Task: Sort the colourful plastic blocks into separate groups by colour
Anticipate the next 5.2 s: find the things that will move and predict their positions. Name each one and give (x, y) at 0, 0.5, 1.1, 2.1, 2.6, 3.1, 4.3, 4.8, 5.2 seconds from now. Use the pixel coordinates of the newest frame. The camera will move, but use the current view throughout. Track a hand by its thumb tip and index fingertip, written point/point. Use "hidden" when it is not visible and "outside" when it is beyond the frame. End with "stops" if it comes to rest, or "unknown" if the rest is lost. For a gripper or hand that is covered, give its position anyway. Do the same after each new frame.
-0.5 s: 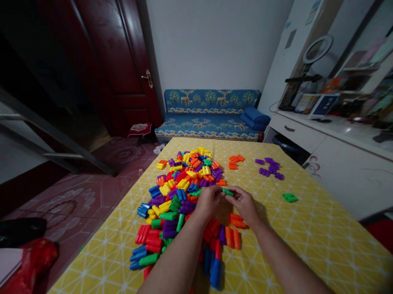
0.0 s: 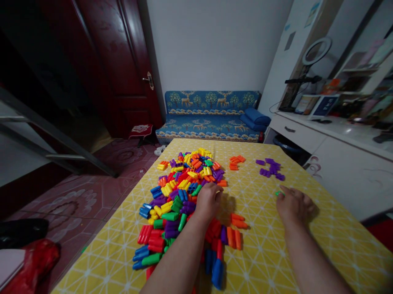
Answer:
orange plastic block: (239, 221) (239, 221) (227, 191) hidden hidden hidden hidden hidden hidden
orange plastic block: (222, 184) (222, 184) (222, 184) (224, 182) (224, 188) (234, 179) (228, 167) stops
purple plastic block: hidden hidden hidden hidden hidden hidden (253, 178) (260, 167) (260, 167)
left hand: (221, 193)/(225, 191) (244, 230)/(246, 213) (227, 193)/(223, 203) (221, 200)/(220, 190) (219, 199)/(219, 191) (220, 200)/(219, 193) (220, 199)/(218, 190) (218, 197)/(220, 193) (215, 193)/(217, 191)
right hand: (281, 192)/(279, 188) (236, 196)/(229, 185) (230, 194)/(227, 187) (224, 184)/(224, 177) (227, 192)/(222, 186) (234, 175)/(236, 178) (253, 180)/(255, 177) (246, 177)/(257, 170) (237, 188)/(240, 180)

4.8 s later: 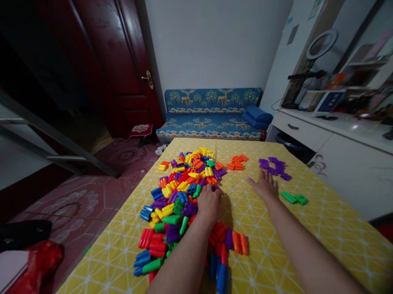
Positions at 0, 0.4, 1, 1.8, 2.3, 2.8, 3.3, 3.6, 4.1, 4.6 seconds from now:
purple plastic block: hidden (220, 195) (227, 194) (272, 173) stops
green plastic block: hidden hidden hidden hidden (222, 204) (223, 208) (224, 202) (239, 191) (291, 194) (292, 195)
left hand: (220, 198)/(222, 194) (217, 194)/(220, 192) (218, 192)/(221, 188) (224, 200)/(223, 200) (221, 210)/(224, 202) (216, 199)/(223, 196) (216, 194)/(222, 193) (216, 191)/(222, 189) (213, 187)/(217, 183) (212, 191)/(216, 187)
right hand: (249, 177)/(260, 170) (240, 189)/(243, 180) (229, 199)/(227, 190) (252, 185)/(252, 184) (245, 183)/(252, 175) (228, 201)/(225, 193) (227, 207)/(219, 195) (236, 193)/(238, 192) (296, 195)/(282, 188) (265, 183)/(254, 181)

